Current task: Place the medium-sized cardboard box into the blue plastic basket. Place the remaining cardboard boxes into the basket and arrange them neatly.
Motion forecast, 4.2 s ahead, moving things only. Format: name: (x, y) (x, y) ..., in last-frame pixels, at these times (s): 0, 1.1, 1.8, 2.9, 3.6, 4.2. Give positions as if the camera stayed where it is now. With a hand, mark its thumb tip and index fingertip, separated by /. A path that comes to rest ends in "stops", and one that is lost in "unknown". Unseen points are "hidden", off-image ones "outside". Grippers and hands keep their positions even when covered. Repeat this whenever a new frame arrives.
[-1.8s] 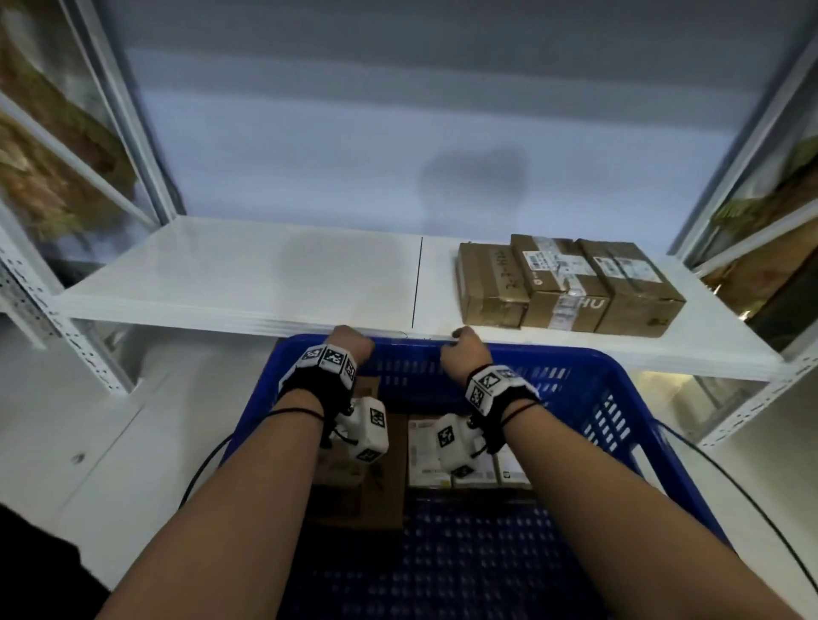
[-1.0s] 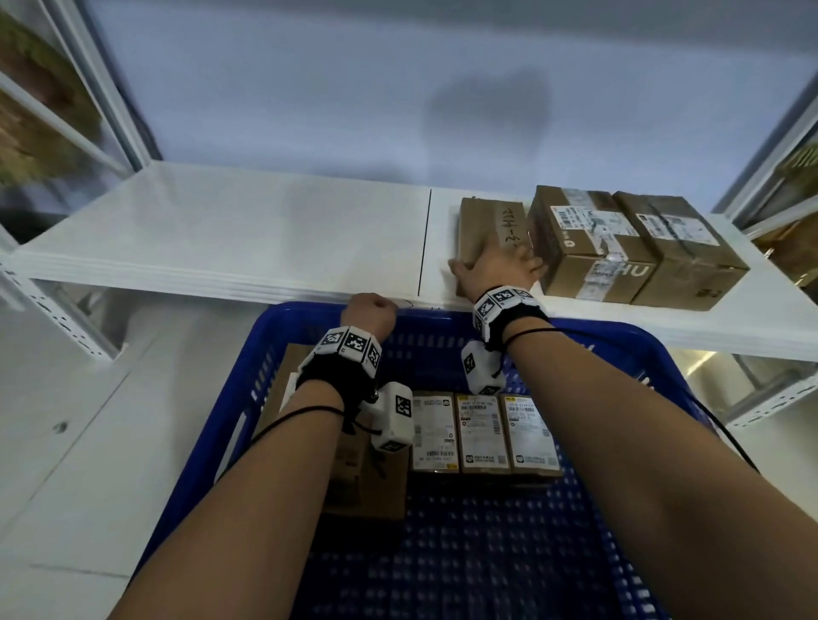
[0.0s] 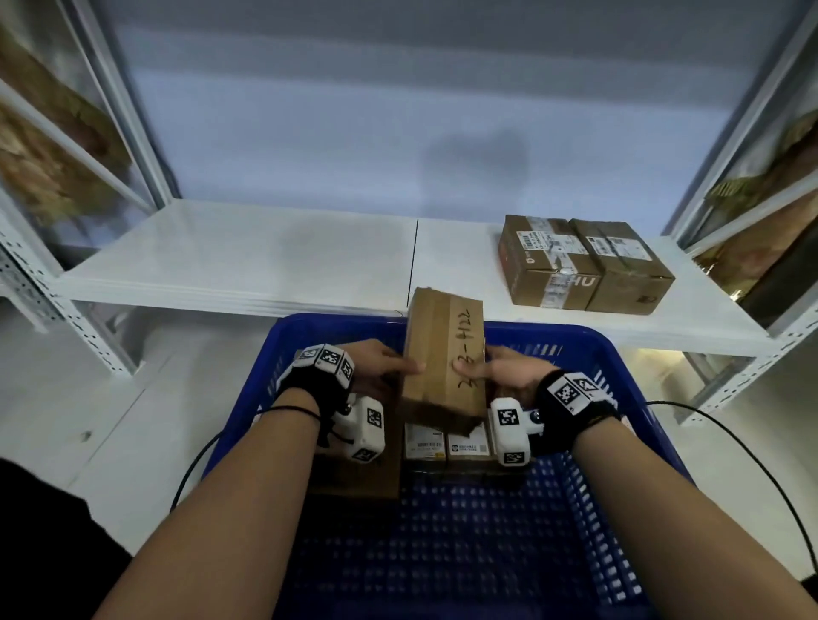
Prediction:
small cardboard box with handwritten numbers: (445, 355) (401, 411) (419, 424) stops
cardboard box with white tape and HU lettering: (548, 261) (548, 261) (548, 261) (544, 252) (482, 263) (485, 301)
left hand: (427, 368)/(413, 378) (393, 389)/(397, 400) (408, 340)/(407, 349) (451, 276)/(452, 278) (462, 269)/(446, 276) (475, 303)/(447, 280)
right hand: (454, 370)/(452, 363) (405, 419)/(423, 423) (488, 337)/(503, 354) (525, 271)/(548, 258) (505, 259)/(513, 272) (503, 306)/(508, 293)

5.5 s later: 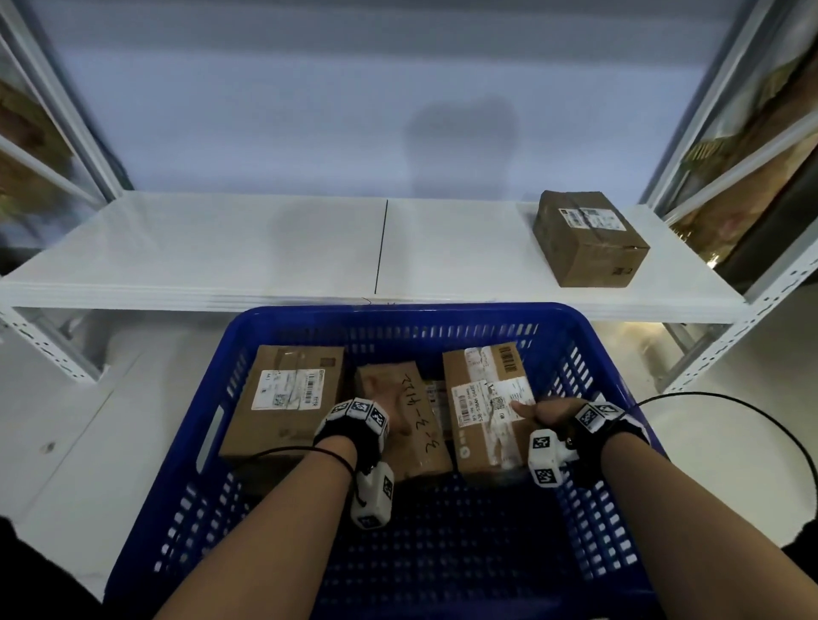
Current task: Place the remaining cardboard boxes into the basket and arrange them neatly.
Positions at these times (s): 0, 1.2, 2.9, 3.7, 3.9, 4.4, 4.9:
small cardboard box with handwritten numbers: (408, 419) (404, 412) (396, 398) (398, 404) (404, 406) (471, 417) (435, 417)
cardboard box with white tape and HU lettering: (491, 409) (478, 411) (439, 506) (443, 501) stops
left hand: (413, 434)/(404, 375) (403, 415)/(362, 363) (389, 400)/(359, 344) (390, 412)/(354, 353) (395, 414)/(352, 357) (380, 404)/(380, 397) (381, 437)/(378, 446)
right hand: (509, 399)/(520, 408) (479, 419)/(499, 411) (507, 512)/(514, 491) unknown

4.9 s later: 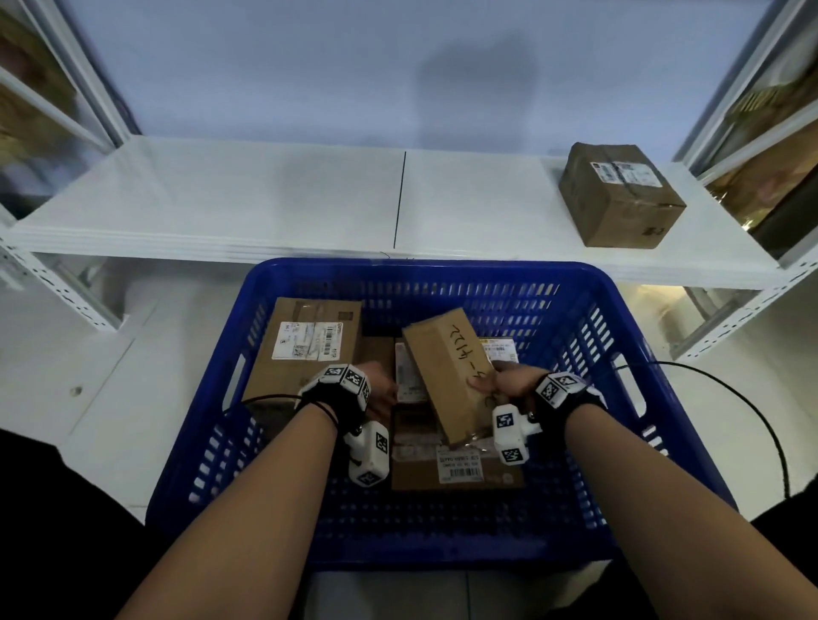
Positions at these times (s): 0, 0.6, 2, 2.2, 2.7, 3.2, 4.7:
small cardboard box with handwritten numbers: (451, 373) (436, 362) (431, 343) stops
brown cardboard box with white label: (621, 194) (621, 194) (621, 194) (618, 187) (614, 178) (451, 221) (461, 425)
left hand: (400, 389)/(395, 398) (428, 354)/(407, 354) (435, 303)/(441, 318) (432, 282)/(445, 298) (427, 296)/(442, 308) (387, 206)/(410, 252) (410, 442)/(392, 430)
right hand: (468, 382)/(474, 380) (477, 356)/(495, 384) (564, 227)/(574, 233) (603, 161)/(658, 167) (601, 177)/(660, 167) (496, 243)/(523, 168) (517, 443)/(528, 406)

